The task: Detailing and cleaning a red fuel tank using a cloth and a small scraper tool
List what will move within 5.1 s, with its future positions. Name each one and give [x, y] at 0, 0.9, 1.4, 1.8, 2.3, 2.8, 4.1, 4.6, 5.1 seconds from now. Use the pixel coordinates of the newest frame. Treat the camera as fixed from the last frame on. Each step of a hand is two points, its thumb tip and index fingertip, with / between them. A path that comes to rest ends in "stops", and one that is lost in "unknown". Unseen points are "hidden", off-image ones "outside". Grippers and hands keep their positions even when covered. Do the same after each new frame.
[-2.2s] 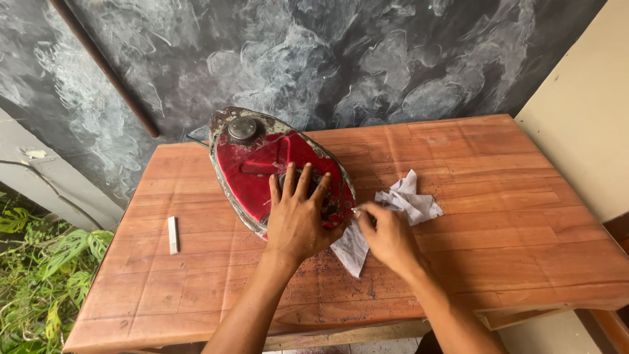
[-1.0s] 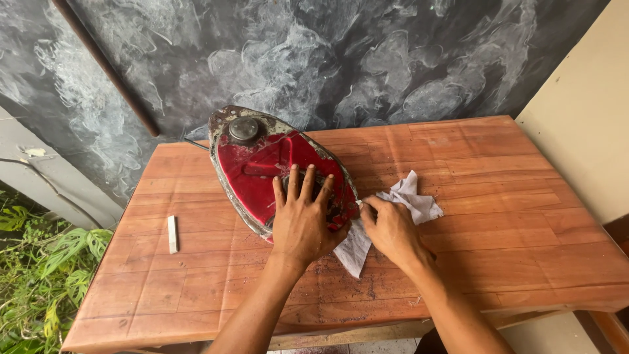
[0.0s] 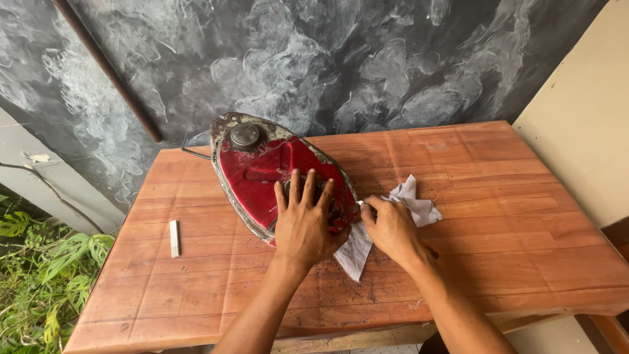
red fuel tank: [282, 178] [278, 177] [281, 175] [274, 177] [270, 177] [266, 182] stops
orange and black scraper tool: [361, 204] [354, 205] [356, 216] [351, 222] [352, 220] [337, 219] [365, 187] [367, 196] [366, 185]
left hand: [348, 233]/[331, 181] [349, 227]/[325, 174] [330, 243]/[324, 184] [293, 254]/[304, 189] [307, 257]/[300, 190] [295, 267]/[288, 198] [298, 251]/[270, 191] stops
right hand: [364, 214]/[362, 217] [357, 216]/[353, 214] [362, 225]/[356, 224] [353, 223]/[340, 213] [346, 224]/[333, 216] [328, 224]/[317, 217] [308, 224]/[305, 230] [306, 228]/[301, 234] [308, 223]/[306, 226]

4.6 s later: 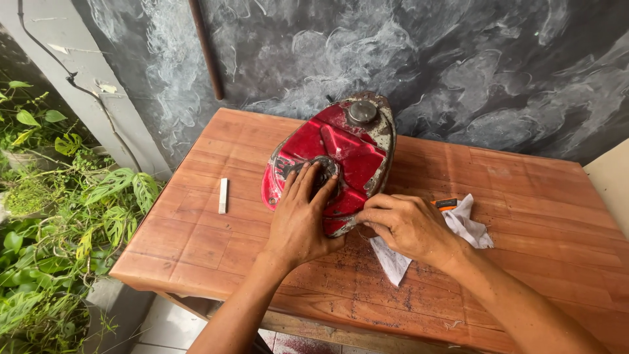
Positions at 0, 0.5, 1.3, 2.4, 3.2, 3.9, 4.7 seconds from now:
red fuel tank: [330, 164] [330, 164] [332, 161] [401, 150] stops
orange and black scraper tool: [441, 206] [443, 194] [443, 204] [503, 198] [505, 199] stops
left hand: [343, 239]/[337, 176] [348, 239]/[337, 180] [348, 235]/[339, 178] [398, 225]/[402, 168] stops
right hand: [367, 221]/[360, 225] [370, 217]/[366, 219] [368, 214]/[361, 218] [427, 205]/[419, 209] stops

